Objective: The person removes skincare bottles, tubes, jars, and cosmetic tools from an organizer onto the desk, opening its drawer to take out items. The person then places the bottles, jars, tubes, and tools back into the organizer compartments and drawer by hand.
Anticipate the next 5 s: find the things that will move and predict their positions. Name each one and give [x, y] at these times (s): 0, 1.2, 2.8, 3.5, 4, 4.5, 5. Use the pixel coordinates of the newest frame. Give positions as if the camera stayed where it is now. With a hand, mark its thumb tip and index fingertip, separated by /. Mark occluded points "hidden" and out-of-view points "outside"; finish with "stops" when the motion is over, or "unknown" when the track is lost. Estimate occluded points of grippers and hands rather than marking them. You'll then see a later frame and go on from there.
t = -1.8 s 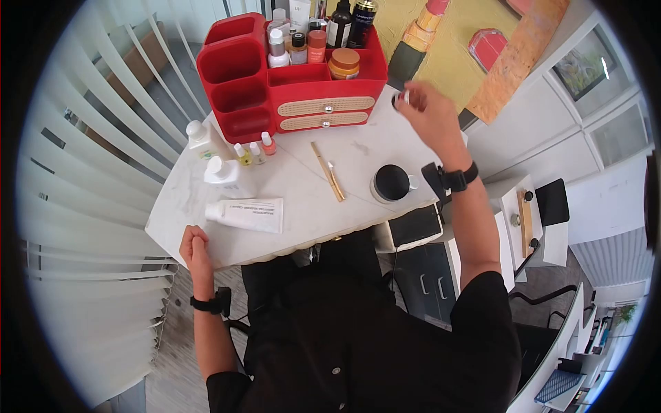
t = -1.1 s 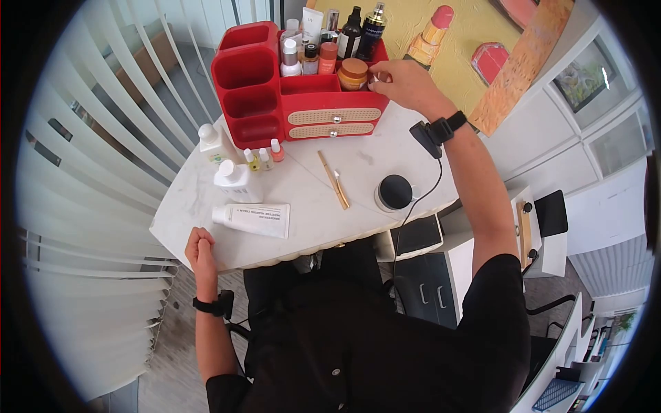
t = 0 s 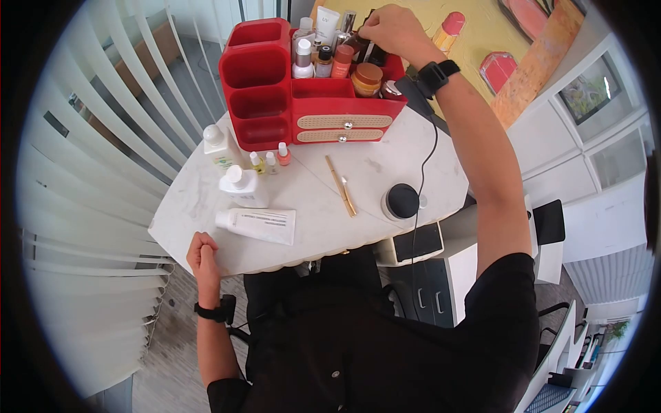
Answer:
round powder jar with black lid: [401, 201] [401, 201] [401, 201] [401, 201] [399, 203] [397, 201] [410, 177]
left hand: [207, 246]/[213, 251] [207, 243]/[211, 250] [208, 242]/[213, 249] [203, 239]/[208, 239] [243, 243]/[224, 206] [301, 243]/[296, 231] [352, 128]/[349, 137]
right hand: [364, 31]/[372, 30] [437, 76]/[436, 72] [378, 46]/[394, 44] [438, 196]/[442, 175] [395, 222]/[405, 179] [392, 215]/[404, 177] [398, 190]/[417, 152]

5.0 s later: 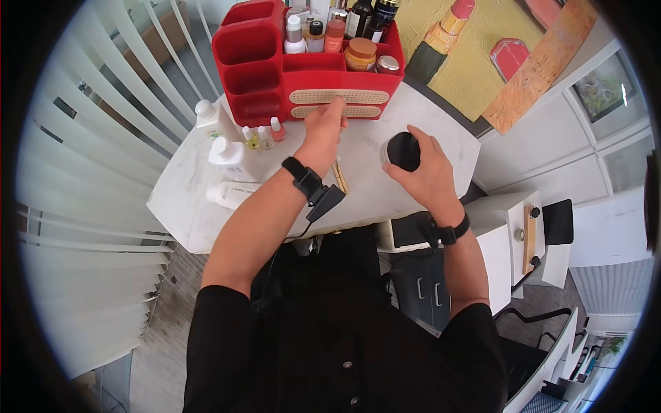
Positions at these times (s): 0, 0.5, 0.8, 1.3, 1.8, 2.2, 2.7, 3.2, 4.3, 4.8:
round powder jar with black lid: [401, 152] [395, 112] [370, 106] [355, 104] [356, 104] [356, 104] [356, 104] [356, 104] hidden hidden
tiny clear jar with silver lid: [417, 183] [417, 183] [417, 183] [417, 183] [417, 183] [417, 134] [314, 105] hidden hidden hidden
red drawer with rattan front: [339, 97] [338, 116] [339, 138] [341, 146] [342, 145] [342, 144] [338, 143] [342, 107] [340, 96] [340, 96]
thin gold makeup tools: [339, 176] [339, 176] [339, 176] [339, 176] [339, 176] [339, 176] [339, 176] [339, 176] [334, 164] [362, 165]
left hand: [345, 102]/[343, 112] [346, 117]/[349, 127] [349, 141]/[351, 150] [350, 150]/[350, 158] [348, 148]/[348, 157] [343, 148]/[348, 156] [336, 160]/[350, 153] [338, 129]/[349, 117] [319, 127]/[325, 127] [338, 109]/[339, 121]
right hand: [390, 167]/[413, 128] [381, 129]/[405, 85] [362, 119]/[386, 81] [347, 116]/[372, 97] [411, 186]/[427, 163] [414, 143]/[428, 119] [312, 115]/[319, 96] [392, 148]/[392, 146] [347, 180]/[356, 176] [369, 182]/[379, 181]

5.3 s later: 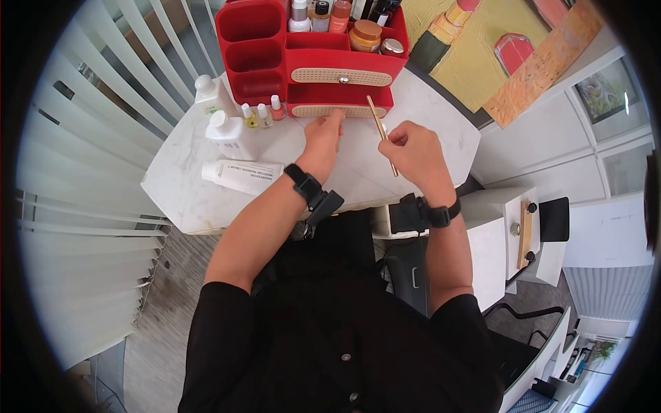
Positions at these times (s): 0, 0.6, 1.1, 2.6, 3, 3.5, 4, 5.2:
red drawer with rattan front: [338, 112] [338, 136] [334, 124] [324, 93] stops
thin gold makeup tools: [383, 135] [344, 109] [333, 102] hidden hidden hidden hidden hidden
white cream tube: [244, 176] [244, 176] [244, 176] [244, 176] [247, 193] [282, 187] [269, 185] [242, 179]
left hand: [343, 111]/[342, 120] [344, 137]/[345, 146] [340, 125]/[341, 134] [208, 185]/[189, 161] [229, 205]/[217, 181] [260, 207]/[251, 183] [252, 203]/[245, 182] [214, 200]/[214, 174]
right hand: [386, 143]/[394, 144] [340, 112]/[355, 107] [345, 104]/[356, 100] [271, 168]/[274, 143] [275, 204]/[276, 174] [311, 184]/[311, 170] [302, 179]/[299, 160] [286, 97]/[284, 87]

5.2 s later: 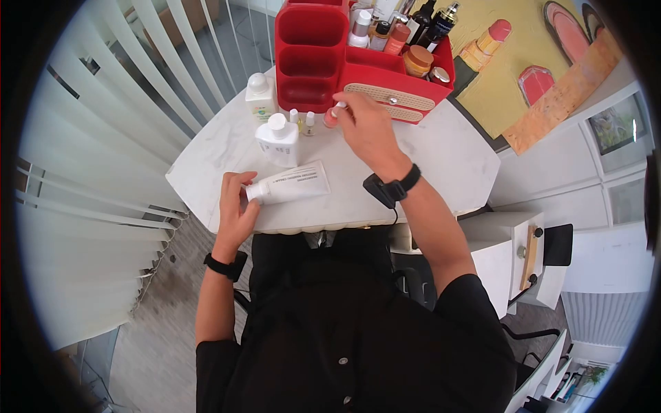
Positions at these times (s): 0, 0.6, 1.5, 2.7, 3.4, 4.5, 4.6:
pink nail polish bottle: [334, 115] [396, 56] [397, 63] hidden [399, 58] stops
clear nail polish bottle: [309, 125] [309, 125] [309, 125] [378, 55] stops
yellow nail polish bottle: [294, 120] [294, 120] [294, 120] [294, 120] [294, 120] [319, 98] [336, 69]
right hand: [341, 110]/[339, 99] [408, 46]/[409, 38] [314, 116]/[317, 101] [387, 45]/[391, 38] [399, 58]/[401, 47] [321, 95]/[329, 89] [343, 66]/[352, 60]

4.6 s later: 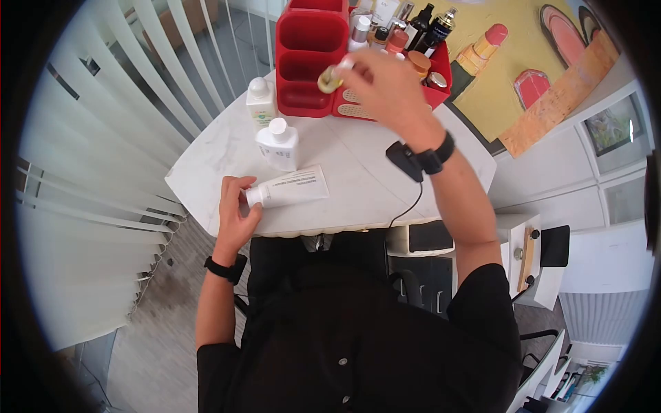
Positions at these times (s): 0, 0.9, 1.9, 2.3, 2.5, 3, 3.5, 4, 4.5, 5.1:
white cream tube: [290, 187] [290, 188] [301, 190] [349, 190] [372, 190] [384, 201] [406, 189] [419, 195] [423, 200] [418, 194]
yellow nail polish bottle: [333, 77] [355, 60] stops
white rectangular bottle with gray text: [279, 146] [279, 146] [294, 140] [305, 145] [303, 151] stops
left hand: [256, 207]/[255, 181] [256, 206]/[252, 181] [309, 153]/[276, 133] [320, 158]/[287, 138] [311, 180]/[277, 160] [354, 194]/[344, 185] [373, 191]/[380, 190] [394, 222]/[393, 188] [379, 200]/[388, 196] [398, 208]/[411, 185]
right hand: [339, 76]/[348, 70] [359, 50]/[368, 41] [312, 208]/[307, 173] [365, 210]/[365, 179] [389, 210]/[396, 181] [403, 204]/[402, 197] [437, 184]/[424, 173] [427, 195]/[411, 177] [438, 196]/[420, 174] [439, 188]/[421, 172]

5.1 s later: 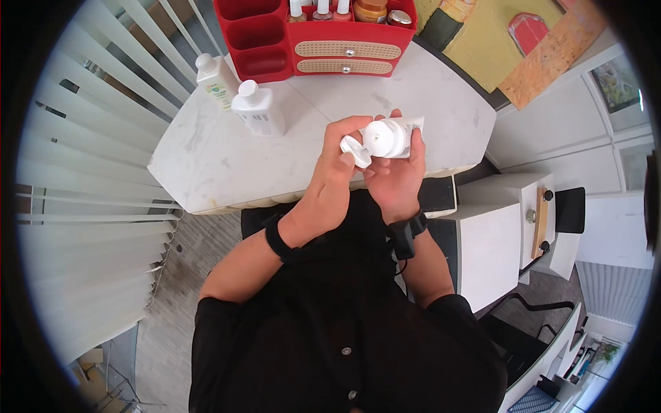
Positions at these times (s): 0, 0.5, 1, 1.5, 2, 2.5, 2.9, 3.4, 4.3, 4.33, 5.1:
white cream tube: [390, 138] [401, 142] [387, 136] [361, 115] [226, 19] outside outside [247, 2] stops
white rectangular bottle with gray text: [258, 108] [258, 108] [258, 108] [258, 108] [258, 108] [258, 108] [258, 108] [258, 108] [259, 110] [258, 111] [308, 166]
left hand: [347, 149]/[368, 123] [343, 138]/[359, 141] [378, 190]/[356, 106] [331, 171]/[316, 119] [160, 29]/[182, 45] outside outside outside [266, 91]/[243, 87] [265, 88]/[241, 85] [292, 125]/[301, 121]
right hand: [417, 130]/[393, 113] [405, 133]/[385, 121] [394, 126]/[367, 119] [354, 116]/[334, 97] [334, 121]/[323, 110] [345, 134]/[341, 129] [342, 134]/[339, 130] [341, 133]/[339, 130] [335, 140]/[335, 133] [334, 141]/[334, 130] [308, 207]/[293, 171]

